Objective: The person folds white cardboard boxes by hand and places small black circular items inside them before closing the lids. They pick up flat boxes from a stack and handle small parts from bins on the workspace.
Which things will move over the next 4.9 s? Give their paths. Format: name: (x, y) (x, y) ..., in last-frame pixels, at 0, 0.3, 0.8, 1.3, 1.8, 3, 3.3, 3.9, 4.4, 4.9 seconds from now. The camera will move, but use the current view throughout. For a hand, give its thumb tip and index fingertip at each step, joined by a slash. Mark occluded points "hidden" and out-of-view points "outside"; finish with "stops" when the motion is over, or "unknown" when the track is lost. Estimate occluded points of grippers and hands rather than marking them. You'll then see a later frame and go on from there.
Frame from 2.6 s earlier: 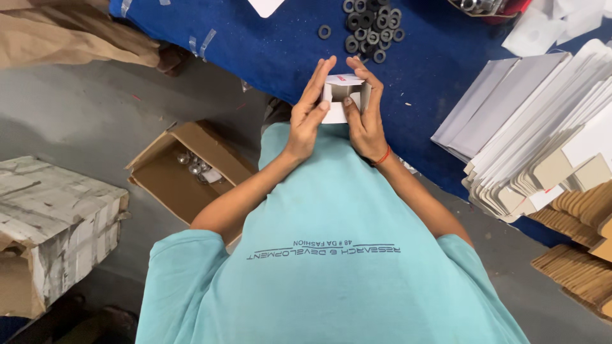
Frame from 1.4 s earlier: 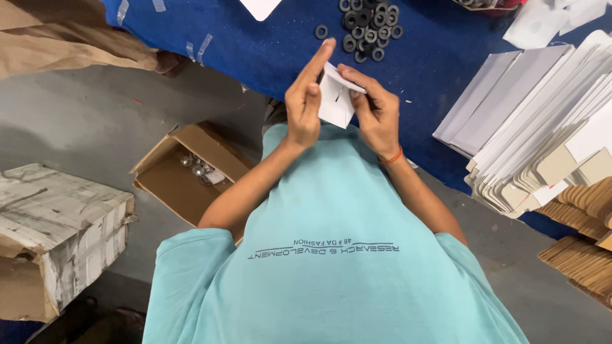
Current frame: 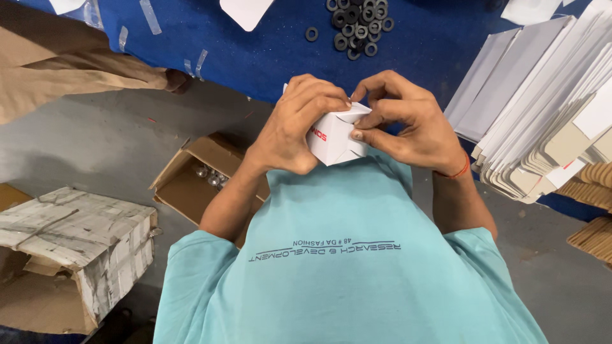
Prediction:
white cardboard box: (335, 132) (335, 127) outside hidden hidden hidden hidden hidden hidden hidden
white cardboard box: (595, 119) (595, 119) (595, 119) (595, 119) outside (384, 130) (363, 131) (347, 149) (355, 138) (369, 79)
left hand: (327, 143)/(341, 108) (331, 140)/(341, 105) outside outside outside (332, 201)/(386, 68) (309, 193)/(380, 69) (315, 196)/(384, 88) (328, 181)/(375, 64) (327, 81)/(332, 50)
right hand: (355, 137)/(361, 130) (351, 121)/(375, 90) (371, 102)/(377, 76) (466, 122)/(480, 109) (589, 119)/outside (386, 136)/(443, 73) (404, 104)/(415, 109) (388, 173)/(377, 145) (389, 149)/(392, 141) (395, 83)/(394, 65)

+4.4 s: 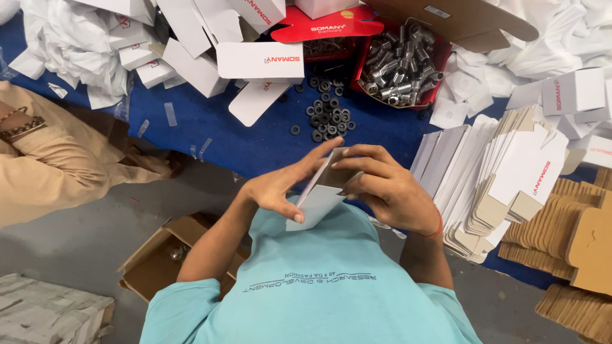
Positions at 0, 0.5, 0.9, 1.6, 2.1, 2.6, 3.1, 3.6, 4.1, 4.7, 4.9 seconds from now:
white cardboard box: (321, 189) (333, 155) (319, 148) (322, 148) (313, 151) (313, 154) (320, 156) (315, 158) (317, 162) (320, 147) (310, 153)
left hand: (302, 224)/(335, 145) (303, 155)/(307, 136) (297, 143)/(276, 111) (323, 172)/(306, 120) (307, 159)/(295, 127) (304, 152)/(298, 135) (304, 155)/(305, 128) (307, 157)/(303, 129) (300, 151)/(313, 137) (316, 170)/(297, 119) (320, 177)/(298, 130)
right hand: (347, 200)/(348, 193) (351, 159)/(350, 147) (335, 165)/(330, 159) (322, 166)/(327, 142) (317, 163)/(316, 167) (316, 157)/(329, 134) (325, 153)/(327, 135) (318, 161)/(325, 138) (321, 157)/(321, 143) (344, 144)/(340, 135) (345, 159)/(334, 153)

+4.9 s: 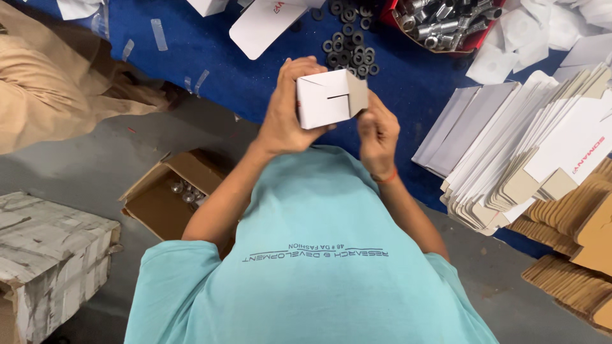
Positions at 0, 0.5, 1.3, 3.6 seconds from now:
white cardboard box: (327, 97) (332, 126) (334, 133) hidden
left hand: (337, 129)/(318, 69) (335, 144)/(333, 102) (350, 159)/(345, 110) outside
right hand: (370, 110)/(357, 100) (347, 125)/(360, 116) (345, 138)/(357, 128) (331, 95)/(350, 71)

